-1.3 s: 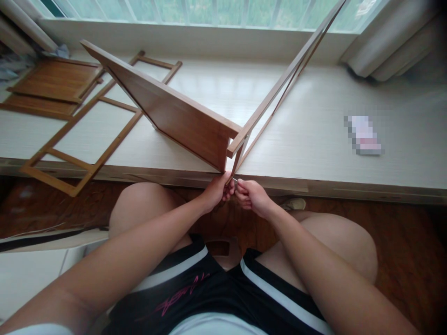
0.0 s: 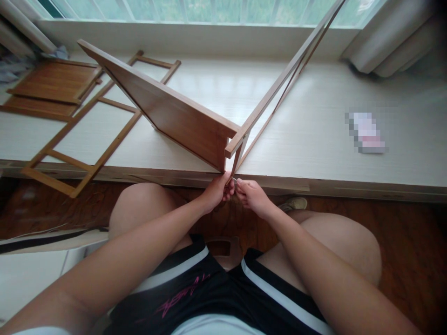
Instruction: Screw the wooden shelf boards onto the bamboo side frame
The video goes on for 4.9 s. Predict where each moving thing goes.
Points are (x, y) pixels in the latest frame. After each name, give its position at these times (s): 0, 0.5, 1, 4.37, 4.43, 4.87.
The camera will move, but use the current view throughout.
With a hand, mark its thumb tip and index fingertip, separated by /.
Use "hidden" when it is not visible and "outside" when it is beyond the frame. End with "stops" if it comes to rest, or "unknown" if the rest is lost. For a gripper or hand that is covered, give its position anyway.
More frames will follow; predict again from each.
bamboo side frame: (281, 91) (285, 89) (290, 82) (287, 87) stops
wooden shelf board: (177, 115) (179, 116) (179, 118) (180, 126) stops

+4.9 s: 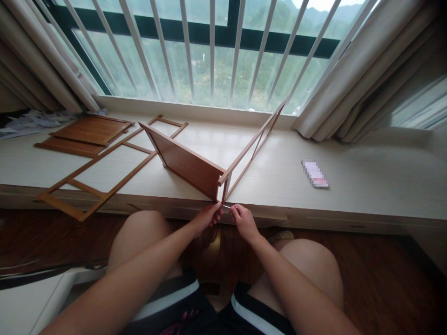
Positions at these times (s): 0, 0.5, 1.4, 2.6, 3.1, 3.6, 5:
bamboo side frame: (256, 147) (254, 147) (253, 147) (242, 154) (231, 161) (240, 164) (245, 171)
wooden shelf board: (188, 166) (187, 165) (186, 164) (167, 168) (163, 173) (165, 159) (165, 141)
small metal hex key: (228, 207) (227, 209) (224, 209) (230, 193) hidden hidden (255, 135)
left hand: (221, 202)/(222, 215) (220, 202)/(222, 215) (219, 202)/(219, 215) (201, 205)/(198, 221) (192, 210)/(191, 225) (181, 200)/(187, 210) (180, 195)/(184, 194)
right hand: (231, 207)/(230, 215) (228, 209)/(227, 219) (226, 207)/(226, 220) (235, 196)/(231, 203) (246, 121)/(250, 133) (254, 127)/(256, 137) (257, 137)/(259, 148)

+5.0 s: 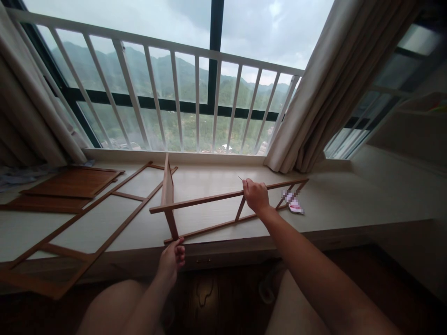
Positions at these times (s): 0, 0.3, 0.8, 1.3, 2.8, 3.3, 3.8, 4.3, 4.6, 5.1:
bamboo side frame: (237, 208) (245, 205) (247, 198) (247, 202) (247, 211) (240, 217) (217, 207) (208, 197) (204, 188) (210, 182)
wooden shelf board: (168, 191) (178, 187) (181, 182) (179, 183) (197, 166) (222, 159) (240, 159) (250, 158) (252, 160) (258, 161)
small metal hex key: (241, 180) (249, 176) (250, 170) (251, 173) (254, 200) (233, 195) (231, 193) (230, 191) (229, 190) (238, 220)
left hand: (181, 241)/(183, 239) (185, 238)/(187, 237) (190, 234)/(191, 234) (193, 228)/(194, 227) (192, 232)/(193, 231) (193, 233)/(194, 234) (193, 241)/(207, 239) (191, 233)/(194, 228) (176, 223)/(181, 220) (178, 218)/(181, 211)
right hand: (243, 181)/(245, 188) (251, 179)/(253, 185) (253, 172)/(254, 176) (253, 175)/(255, 181) (257, 198)/(266, 206) (237, 194)/(241, 201) (219, 181)/(217, 188) (218, 169)/(215, 175) (231, 191)/(229, 200) (239, 222)/(238, 233)

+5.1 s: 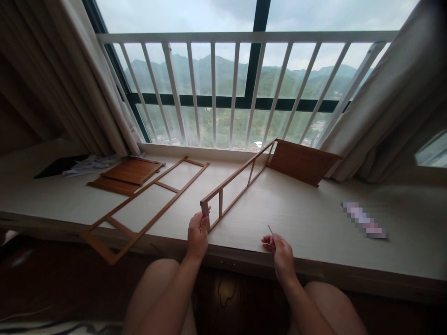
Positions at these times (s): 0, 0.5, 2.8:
wooden shelf board: (133, 171) (133, 171) (133, 113)
left hand: (206, 217)/(210, 210) (135, 227)/(132, 226) (112, 116)/(112, 115)
right hand: (273, 234)/(270, 245) (260, 235)/(255, 233) (247, 237)/(246, 236)

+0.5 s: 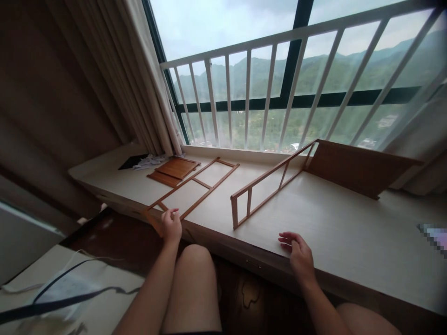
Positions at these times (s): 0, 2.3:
wooden shelf board: (177, 167) (182, 120)
left hand: (179, 210)/(177, 209) (169, 124)/(169, 123)
right hand: (291, 239)/(285, 236) (275, 240)/(275, 239)

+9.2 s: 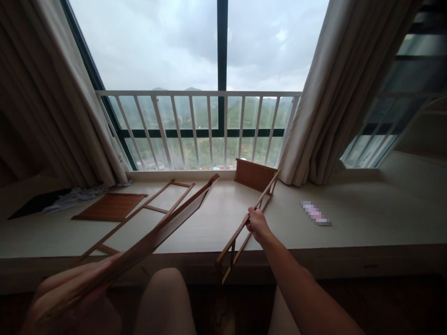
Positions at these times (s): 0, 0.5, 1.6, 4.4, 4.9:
bamboo side frame: (248, 226) (239, 222) (251, 218) hidden hidden
wooden shelf board: (256, 176) (238, 174) (229, 174) stops
wooden shelf board: hidden (190, 219) (218, 188) hidden hidden
right hand: (246, 205)/(249, 210) (235, 209)/(238, 213) (264, 203)/(263, 206) unknown

